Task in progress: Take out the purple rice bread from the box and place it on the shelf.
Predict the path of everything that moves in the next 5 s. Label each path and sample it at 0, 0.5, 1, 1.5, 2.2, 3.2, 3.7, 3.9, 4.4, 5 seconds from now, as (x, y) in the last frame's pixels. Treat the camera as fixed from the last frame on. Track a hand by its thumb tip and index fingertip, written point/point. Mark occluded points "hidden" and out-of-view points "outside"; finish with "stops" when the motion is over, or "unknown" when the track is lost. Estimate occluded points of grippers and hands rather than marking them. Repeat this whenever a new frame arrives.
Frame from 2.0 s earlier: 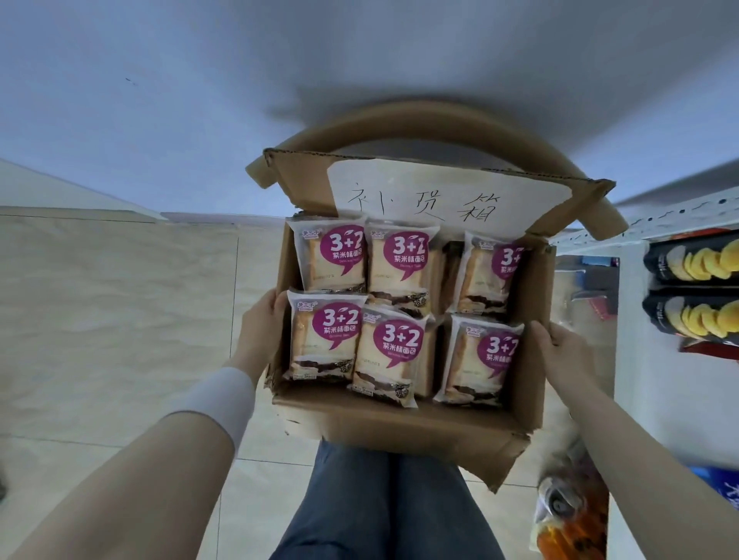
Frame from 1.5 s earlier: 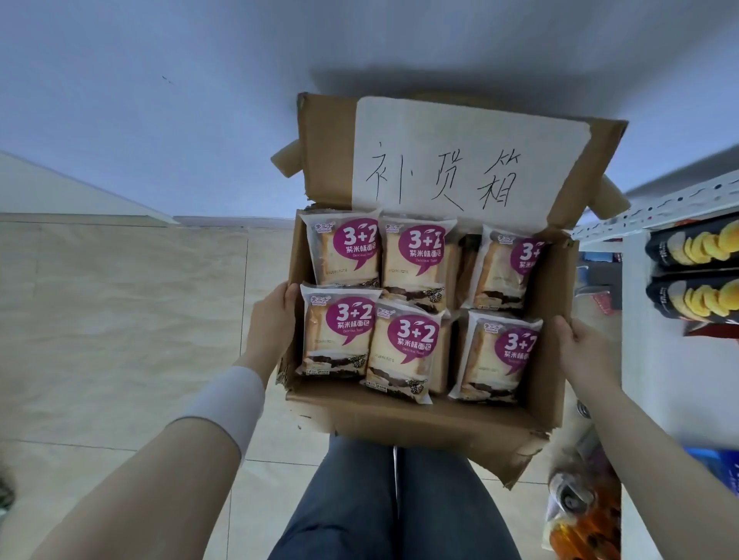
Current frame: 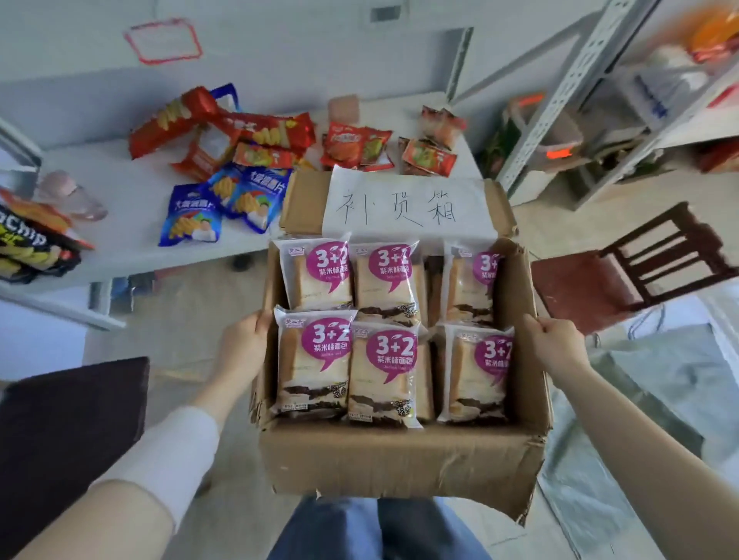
cardboard box with handwritten label: (398, 341) (586, 270) (636, 263) (618, 280) (622, 287) stops
purple rice bread pack: (316, 274) (560, 182) (633, 200) (616, 233) (645, 220) (706, 169) outside outside outside outside
purple rice bread pack: (385, 374) (555, 284) (610, 264) (595, 277) (619, 263) (672, 272) (737, 173) (700, 80) outside outside
purple rice bread pack: (313, 361) (504, 245) (578, 230) (572, 248) (590, 243) stops
purple rice bread pack: (387, 281) (606, 225) (659, 239) (637, 264) stops
purple rice bread pack: (471, 283) (686, 260) (714, 275) (672, 296) stops
purple rice bread pack: (476, 373) (642, 321) (669, 301) (634, 310) (636, 318) stops
left hand: (268, 306)/(275, 322) (505, 181)/(492, 198) (596, 185)/(585, 196) (594, 213)/(586, 221) (633, 216)/(624, 205) (683, 178)/(680, 165) (691, 33)/(679, 27) outside outside outside
right hand: (527, 315)/(528, 343) (716, 322)/(697, 334) (721, 323)/(707, 333) (675, 334)/(664, 342) (627, 272)/(642, 285) (655, 278)/(652, 289) (720, 201)/(718, 200) (690, 117)/(690, 117) outside outside

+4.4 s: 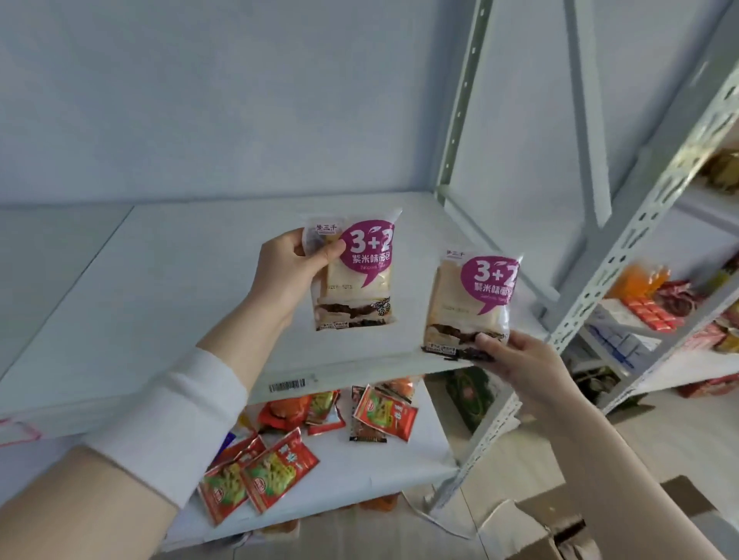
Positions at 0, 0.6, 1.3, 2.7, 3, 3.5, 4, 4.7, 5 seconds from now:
purple rice bread pack: (352, 271) (356, 179) (359, 177) hidden hidden hidden hidden (359, 159) (359, 159)
purple rice bread pack: (471, 306) (409, 175) (406, 173) hidden hidden hidden hidden (403, 158) (403, 158)
purple rice bread pack: (596, 558) (596, 558) (596, 558) (596, 558) (596, 558) outside (633, 558) (560, 394) (355, 278)
purple rice bread pack: outside outside outside outside outside outside outside (677, 541) (472, 344)
left hand: (344, 243)/(342, 239) (355, 160)/(351, 154) (360, 157)/(341, 154) outside outside/(605, 550) (611, 557)/(596, 521) (627, 549)/(623, 532) (533, 351)/(527, 339) (340, 253)/(336, 246)
right hand: (473, 339)/(473, 336) (411, 192)/(412, 188) (407, 186)/(421, 177) outside outside outside outside outside (471, 391)/(473, 382)

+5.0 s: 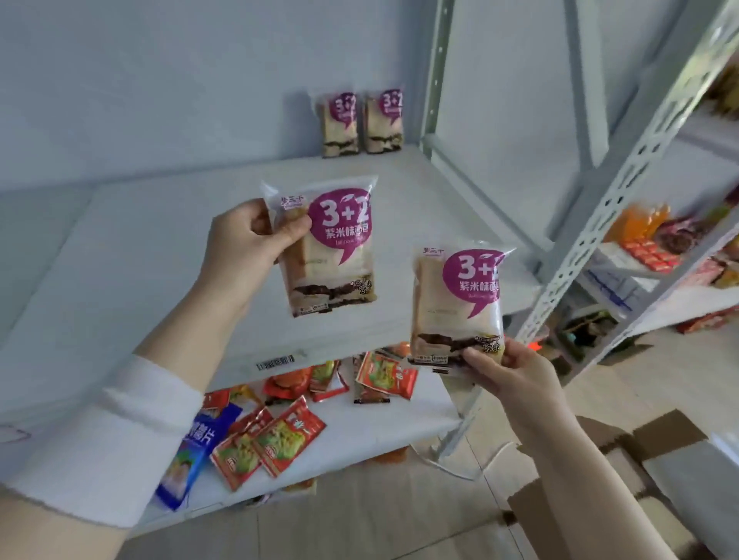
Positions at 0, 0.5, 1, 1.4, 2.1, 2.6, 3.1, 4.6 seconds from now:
purple rice bread pack: (327, 247) (321, 155) (342, 127) (341, 128) (339, 115) stops
purple rice bread pack: (458, 306) (405, 171) (388, 122) (391, 128) (387, 114) stops
purple rice bread pack: outside outside outside outside outside outside outside (731, 478)
left hand: (310, 220)/(305, 213) (312, 139)/(305, 137) (334, 119)/(326, 115) (333, 118)/(312, 111) (427, 245)/(437, 221) outside outside (729, 472)/(695, 443)
right hand: (462, 353)/(463, 344) (411, 203)/(413, 199) (393, 148)/(397, 142) (392, 152)/(405, 145) (485, 270)/(496, 229) outside outside outside

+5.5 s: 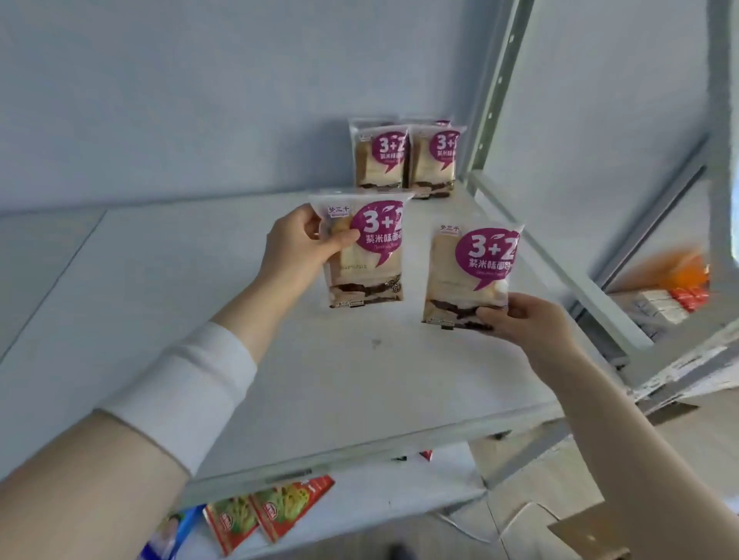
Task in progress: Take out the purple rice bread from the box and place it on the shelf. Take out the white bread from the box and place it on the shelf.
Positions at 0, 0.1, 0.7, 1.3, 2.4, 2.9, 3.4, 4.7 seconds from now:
purple rice bread pack: (364, 249) (369, 215) (386, 173) stops
purple rice bread pack: (471, 276) (461, 242) (448, 174) (440, 178) stops
left hand: (360, 233)/(344, 219) (365, 200)/(351, 185) (383, 165)/(364, 156) (419, 262)/(420, 225) outside outside outside outside
right hand: (476, 315)/(476, 301) (469, 278)/(467, 266) (445, 202)/(452, 192) (485, 279)/(495, 246) outside outside outside outside

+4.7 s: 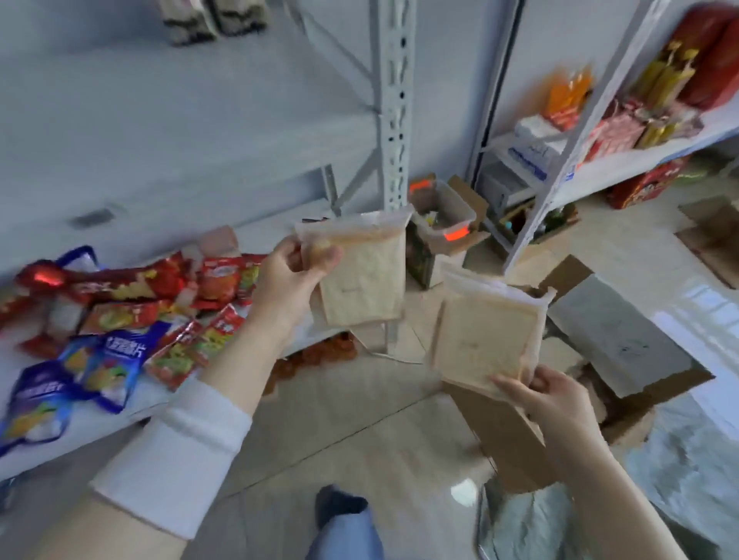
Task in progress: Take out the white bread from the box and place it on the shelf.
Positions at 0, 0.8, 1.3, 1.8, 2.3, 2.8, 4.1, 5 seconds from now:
white bread in clear wrapper: (359, 272) outside (33, 20) stops
white bread in clear wrapper: (487, 335) (103, 22) (115, 4) outside stops
white bread in clear wrapper: (554, 356) (554, 356) (554, 356) (554, 356) (554, 356) (554, 356) (557, 369) (511, 298)
white bread in clear wrapper: (584, 402) (584, 402) (584, 402) (584, 402) (584, 402) (584, 402) (588, 402) (588, 374)
left hand: (341, 247)/(328, 245) outside (1, 2)/outside outside (148, 115)/(160, 88) (482, 374)/(508, 346) (566, 363)/(551, 341) (507, 271)/(494, 263)
right hand: (490, 373)/(500, 368) (115, 42)/(130, 47) (127, 19)/(144, 4) (112, 38)/(125, 3) (231, 144)/(243, 106) (561, 469)/(584, 441) (574, 399)/(597, 431) (582, 401)/(592, 397)

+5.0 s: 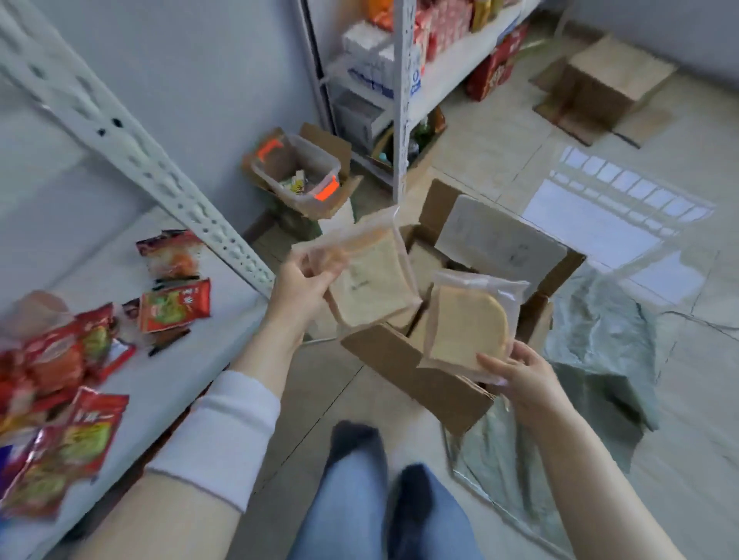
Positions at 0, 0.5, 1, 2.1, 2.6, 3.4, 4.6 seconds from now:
white bread in clear wrapper: (367, 275) outside outside outside outside hidden hidden
white bread in clear wrapper: (470, 326) outside outside outside outside hidden hidden
white bread in clear wrapper: (397, 297) (397, 297) (397, 297) (397, 297) (397, 297) (397, 297) (419, 296)
white bread in clear wrapper: (434, 331) (434, 331) (434, 331) (434, 331) (434, 331) (434, 331) (466, 327)
right hand: (472, 356)/(482, 343) outside outside outside outside (455, 376)/(477, 361) (462, 343)/(470, 351)

